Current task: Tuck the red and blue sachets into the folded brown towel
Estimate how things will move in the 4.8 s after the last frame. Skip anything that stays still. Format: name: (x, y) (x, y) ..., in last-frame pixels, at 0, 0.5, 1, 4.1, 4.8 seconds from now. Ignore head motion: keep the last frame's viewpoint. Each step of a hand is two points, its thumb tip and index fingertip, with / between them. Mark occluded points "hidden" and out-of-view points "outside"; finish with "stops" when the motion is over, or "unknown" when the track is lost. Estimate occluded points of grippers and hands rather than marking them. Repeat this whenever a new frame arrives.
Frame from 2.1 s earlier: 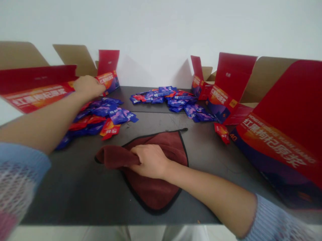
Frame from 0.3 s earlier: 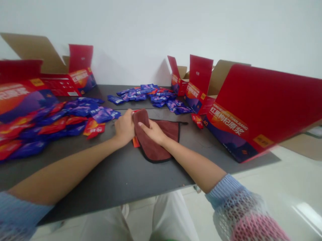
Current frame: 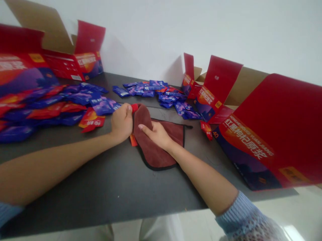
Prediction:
brown towel with black trim: (158, 142) (159, 143) (155, 144) hidden (166, 144)
red and orange sachet: (133, 131) (138, 145) (126, 108) (142, 118) (141, 129)
left hand: (131, 106)/(131, 115) (142, 117)/(142, 124) (121, 105)/(122, 113) (141, 115)/(148, 113) (147, 134)/(138, 136)
right hand: (138, 126)/(139, 130) (147, 120)/(147, 132) (132, 132)/(138, 126) unknown

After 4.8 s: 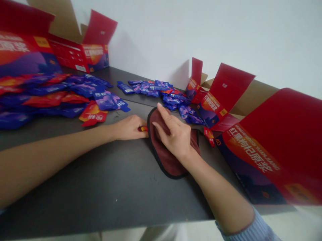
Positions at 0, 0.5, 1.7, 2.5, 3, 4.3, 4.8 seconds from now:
brown towel with black trim: (170, 147) (171, 152) (173, 149) (181, 140) (177, 139) (178, 141) (188, 137)
red and orange sachet: (144, 129) hidden (149, 142) (143, 126) (136, 131) (146, 120) (141, 129)
left hand: (149, 135)/(140, 136) (150, 143)/(147, 146) (158, 131)/(150, 141) (149, 120)/(151, 119) (149, 121)/(153, 119) (145, 118)/(147, 121) (145, 121)/(148, 122)
right hand: (155, 123)/(155, 107) (156, 119)/(164, 114) (160, 115)/(163, 123) (150, 126)/(153, 116) (151, 126)/(149, 120) (139, 139)/(136, 130) (151, 126)/(147, 118)

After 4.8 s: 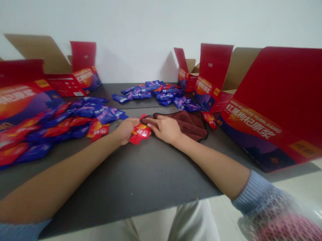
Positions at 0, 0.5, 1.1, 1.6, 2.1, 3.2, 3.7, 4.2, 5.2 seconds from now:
brown towel with black trim: (186, 126) (174, 131) (185, 132) (183, 130) (177, 136) (177, 136) (178, 137) (193, 127) (176, 137)
red and orange sachet: (141, 131) (143, 123) (143, 129) (142, 131) (145, 126) (143, 123) (146, 122) (147, 133) (131, 139)
right hand: (148, 125)/(144, 119) (137, 149)/(134, 141) (145, 127)/(152, 129) (144, 134)/(148, 129) (136, 151)/(138, 143) (136, 145)/(138, 136) (137, 141)/(141, 133) (166, 113)/(167, 112) (137, 145)/(129, 137)

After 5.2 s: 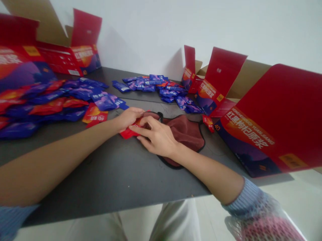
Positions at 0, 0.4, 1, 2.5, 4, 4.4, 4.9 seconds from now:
brown towel with black trim: (179, 135) (180, 136) (185, 130) (180, 142) (177, 134) stops
red and orange sachet: (131, 131) (140, 132) (145, 128) (152, 124) (147, 110) (151, 118) (148, 122)
left hand: (149, 116)/(147, 118) (144, 113)/(145, 118) (153, 123)/(151, 119) (151, 134)/(151, 140) (148, 111)/(148, 118) (150, 117)/(149, 125) (146, 117)/(145, 125)
right hand: (138, 138)/(130, 129) (142, 129)/(146, 110) (153, 113)/(160, 121) (160, 112)/(153, 116) (152, 116)/(153, 108) (165, 104)/(157, 112) (150, 116)/(152, 113)

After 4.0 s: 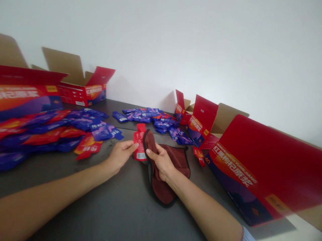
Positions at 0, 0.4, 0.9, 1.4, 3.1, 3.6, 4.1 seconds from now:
brown towel with black trim: (167, 169) (167, 170) (167, 169) (173, 168) (169, 170) (171, 170) (174, 167)
red and orange sachet: (140, 143) (144, 150) (140, 154) (147, 160) (138, 143) (141, 150) (147, 153)
left hand: (142, 144)/(140, 150) (143, 150)/(141, 157) (139, 149)/(137, 157) (146, 157)/(137, 165) (138, 144)/(133, 152) (146, 151)/(146, 148) (149, 155)/(145, 158)
right hand: (145, 151)/(146, 141) (157, 138)/(150, 144) (143, 150)/(145, 145) (154, 137)/(155, 141) (137, 157)/(141, 154) (143, 149)/(146, 151) (169, 134)/(161, 141)

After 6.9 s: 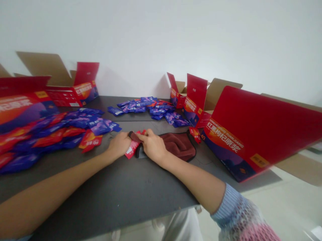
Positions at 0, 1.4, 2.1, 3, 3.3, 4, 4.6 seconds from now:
brown towel with black trim: (172, 145) (167, 145) (175, 144) (177, 140) (175, 141) (167, 140) (177, 137)
red and orange sachet: (133, 145) (139, 137) (136, 144) (137, 142) (135, 142) (133, 142) (141, 144)
right hand: (143, 140)/(134, 134) (138, 147)/(128, 151) (142, 141)/(139, 142) (152, 134)/(145, 132) (145, 137)/(139, 132) (142, 141)/(129, 143) (154, 133)/(145, 130)

